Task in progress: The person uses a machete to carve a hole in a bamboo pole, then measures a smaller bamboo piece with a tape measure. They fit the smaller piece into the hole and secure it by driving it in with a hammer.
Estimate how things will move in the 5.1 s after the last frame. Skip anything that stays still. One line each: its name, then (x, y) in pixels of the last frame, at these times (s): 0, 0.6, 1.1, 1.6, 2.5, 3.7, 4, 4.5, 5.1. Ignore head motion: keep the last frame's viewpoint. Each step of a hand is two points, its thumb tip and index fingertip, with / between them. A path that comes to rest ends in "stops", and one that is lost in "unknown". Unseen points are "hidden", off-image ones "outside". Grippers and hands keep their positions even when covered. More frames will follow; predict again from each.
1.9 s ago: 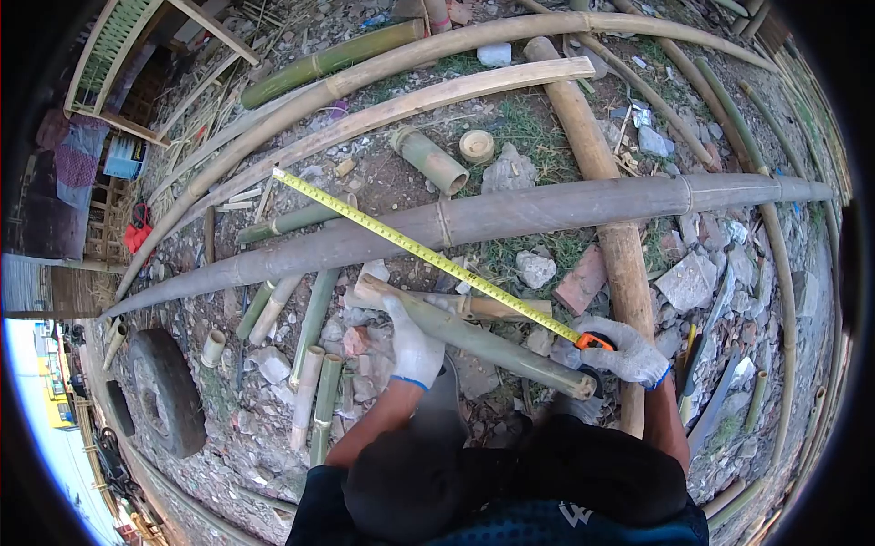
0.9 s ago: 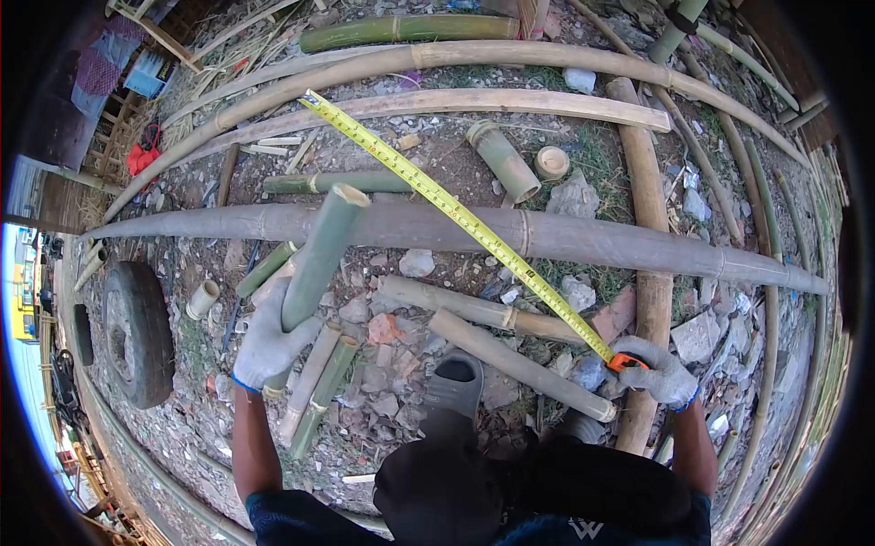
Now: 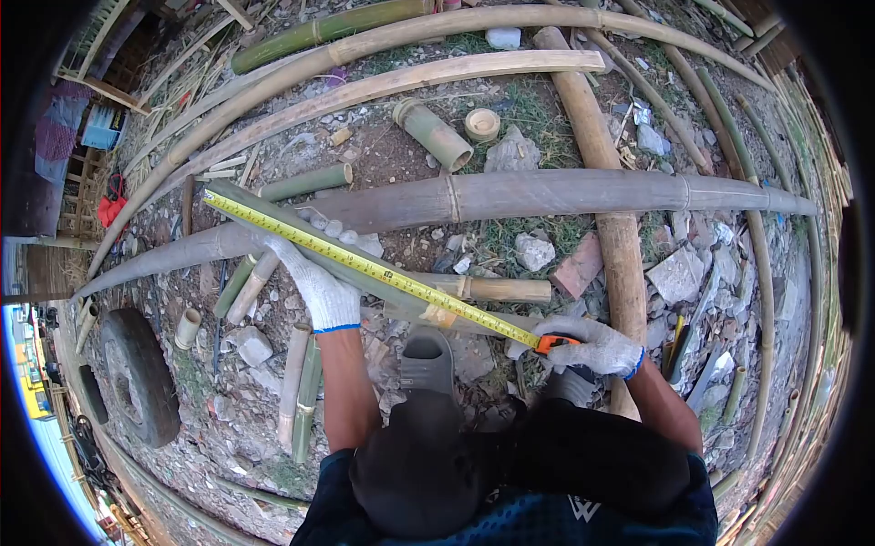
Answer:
orange tape measure with yellow blade: (555, 344) (612, 297) (626, 301) (628, 304) (544, 349) (543, 333) (542, 340) (545, 334) (565, 325)
smooth green bamboo piece: (335, 257) (406, 234) (478, 342) stops
tan and green bamboo piece with middle node: (458, 287) (458, 287) (458, 287) (449, 284) (380, 212) (370, 239) (374, 241) (367, 254) (414, 268)
left hand: (261, 236)/(307, 211) (393, 294)/(375, 260) (529, 346)/(528, 306) (461, 297)/(459, 264) (345, 193)/(392, 182) (335, 227)/(365, 211) (347, 219)/(381, 207) (324, 223)/(361, 212) (360, 315)/(341, 288)
right hand: (550, 357)/(532, 341) (607, 307)/(597, 285) (624, 307)/(616, 284) (626, 315)/(617, 286) (541, 356)/(525, 346) (533, 341)/(523, 324) (533, 343)/(523, 332) (535, 344)/(527, 322) (557, 334)/(551, 315)

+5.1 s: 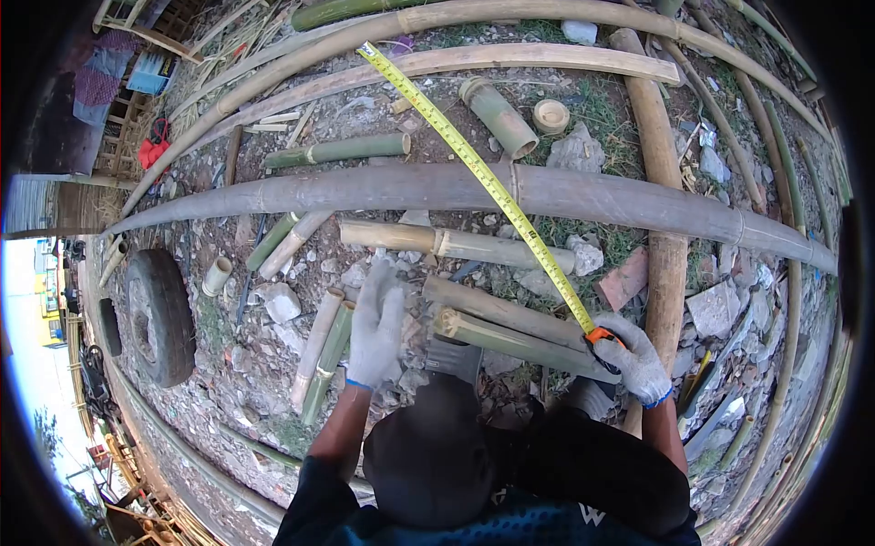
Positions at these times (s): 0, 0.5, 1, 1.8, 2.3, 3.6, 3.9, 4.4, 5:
orange tape measure with yellow blade: (603, 340) (592, 332) (596, 340) (543, 373) (558, 360) (673, 334) (682, 339) (596, 357) (578, 363)
gray-green bamboo piece with tapered end: (506, 311) (506, 311) (506, 311) (506, 311) (506, 311) (562, 329) (622, 225) (527, 171) (484, 174)
smooth green bamboo piece: (526, 345) (526, 345) (526, 345) (341, 260) (377, 271) (591, 317) stops
pale thin bamboo piece: (316, 349) (314, 325) (299, 289) (342, 294) stops
left hand: (400, 293)/(384, 261) (305, 291)/(309, 302) (302, 284)/(275, 270) (314, 247)/(330, 222) (304, 239)/(328, 218) (574, 352)/(571, 317) (590, 249)/(573, 224) (474, 107)/(517, 127) (422, 110)/(480, 114)
right hand: (593, 348)/(590, 327) (584, 342)/(581, 319) (588, 352)/(588, 330) (534, 384)/(526, 364) (545, 373)/(536, 352) (671, 339)/(669, 311) (681, 346)/(675, 313) (602, 355)/(580, 339) (574, 366)/(564, 346)

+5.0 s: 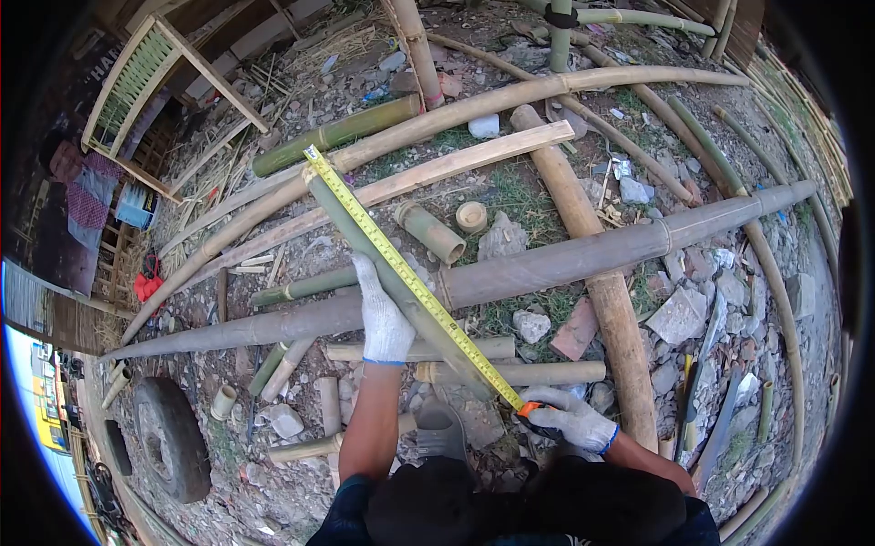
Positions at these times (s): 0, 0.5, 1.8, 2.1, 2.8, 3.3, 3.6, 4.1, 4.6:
orange tape measure with yellow blade: (536, 414) (540, 402) (546, 430) (559, 424) (559, 424) hidden hidden hidden hidden
gray-green bamboo piece with tapered end: (399, 289) (402, 304) (365, 217) (534, 245) (660, 358) (781, 262) (793, 180) (756, 197) (765, 211)
long gray bamboo pole with hole: (448, 287) (448, 287) (448, 287) (448, 287) (565, 267) (583, 286) (589, 288) (590, 297) (592, 298)
left hand: (347, 254)/(394, 243) (331, 254)/(380, 242) (365, 203)/(384, 209) (554, 173)/(562, 204) (540, 299)/(534, 260) (544, 323)/(533, 280) (545, 323)/(535, 285) (539, 330)/(539, 288) (542, 333)/(540, 289)
right hand: (529, 416)/(519, 403) (532, 413)/(521, 398) (538, 443)/(541, 418) (580, 366)/(585, 316) (660, 348)/(660, 351) (748, 258)/(758, 253) (739, 175)/(755, 172) (705, 218)/(719, 209) (708, 230)/(718, 221)

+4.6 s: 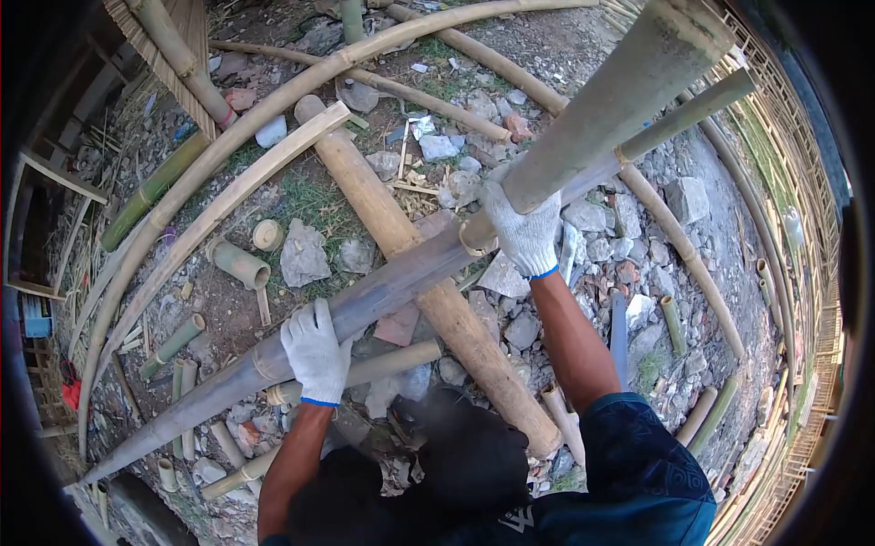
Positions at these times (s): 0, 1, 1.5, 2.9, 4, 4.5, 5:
gray-green bamboo piece with tapered end: (581, 136) (621, 185) (628, 261) (507, 93) (564, 237) (573, 247) (548, 230)
long gray bamboo pole with hole: (396, 283) (414, 273) (425, 283) (396, 267) (408, 284) (417, 285) (436, 239)
left hand: (347, 336)/(321, 300) (394, 316)/(376, 277) (393, 317)/(373, 279) (396, 321)/(387, 275) (383, 321)/(368, 282) (386, 324)/(368, 280) (461, 231)/(446, 180)
right hand: (486, 185)/(502, 170) (492, 208)/(498, 189) (502, 239)/(520, 222) (487, 219)/(508, 155) (483, 227)/(487, 202) (487, 222)/(488, 205) (468, 220)/(467, 199)

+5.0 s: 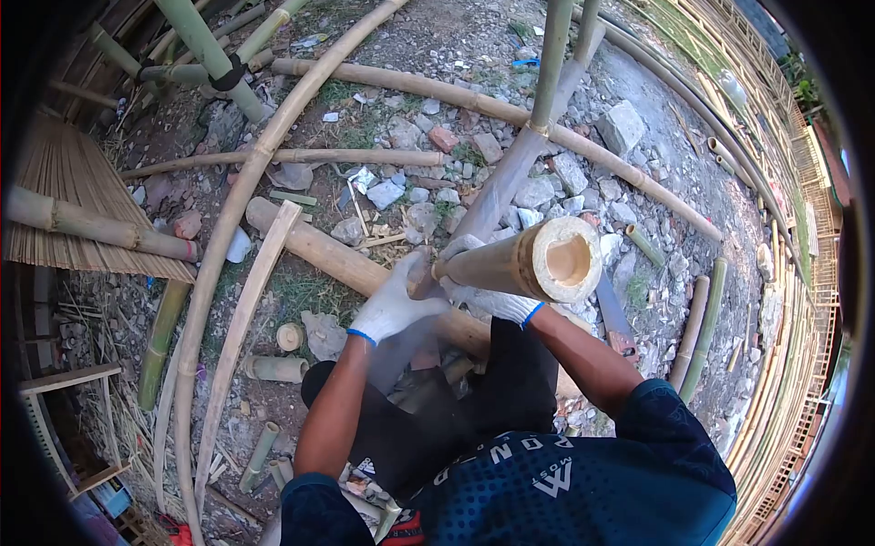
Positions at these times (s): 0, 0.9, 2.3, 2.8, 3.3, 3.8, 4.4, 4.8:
gray-green bamboo piece with tapered end: (509, 265) (563, 231) (555, 283) (612, 284) (562, 267) (565, 268) (556, 344) (546, 351)
long gray bamboo pole with hole: (427, 293) (423, 302) (426, 318) stops
machete with black handle: (533, 237) (533, 237) (533, 237) (533, 237) (533, 237) (533, 237) (533, 237) (541, 257)
left hand: (449, 305)/(415, 253) (428, 322)/(400, 300) (424, 368)/(388, 347) stops
right hand: (449, 286)/(439, 265) (543, 267)/(559, 251) (540, 289)/(572, 267) (615, 258)/(618, 238) (527, 255)/(544, 233) (512, 267)/(529, 244) (547, 349)/(554, 332) (540, 282)/(554, 277)

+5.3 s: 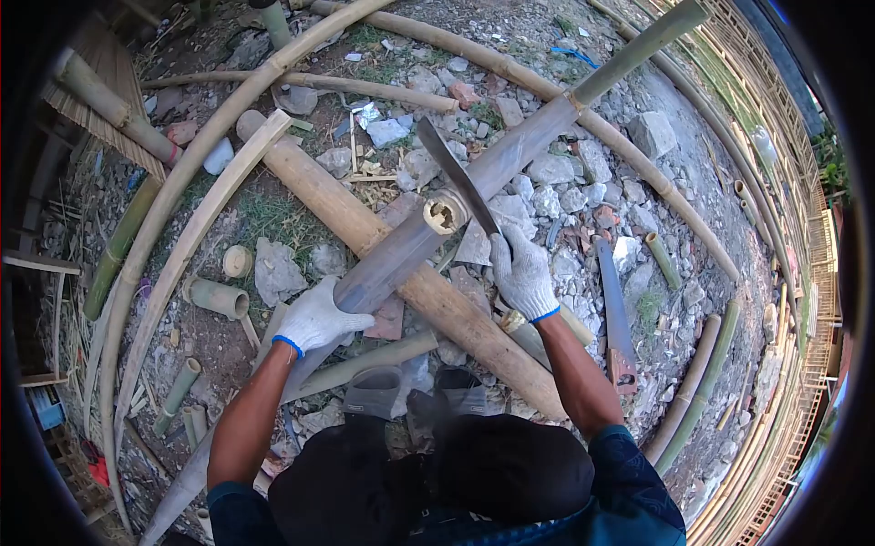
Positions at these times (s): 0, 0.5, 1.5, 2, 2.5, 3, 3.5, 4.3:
machete with black handle: (469, 191) (519, 149) (472, 150) (492, 157) (454, 183) (529, 119) (450, 194) (465, 160)
right hand: (498, 235)/(497, 230) (511, 219)/(512, 210) (494, 206)/(499, 202) (489, 219)/(495, 215) (486, 225)/(492, 223) (515, 191)/(516, 194) (483, 226)/(486, 210) (495, 214)/(498, 213)

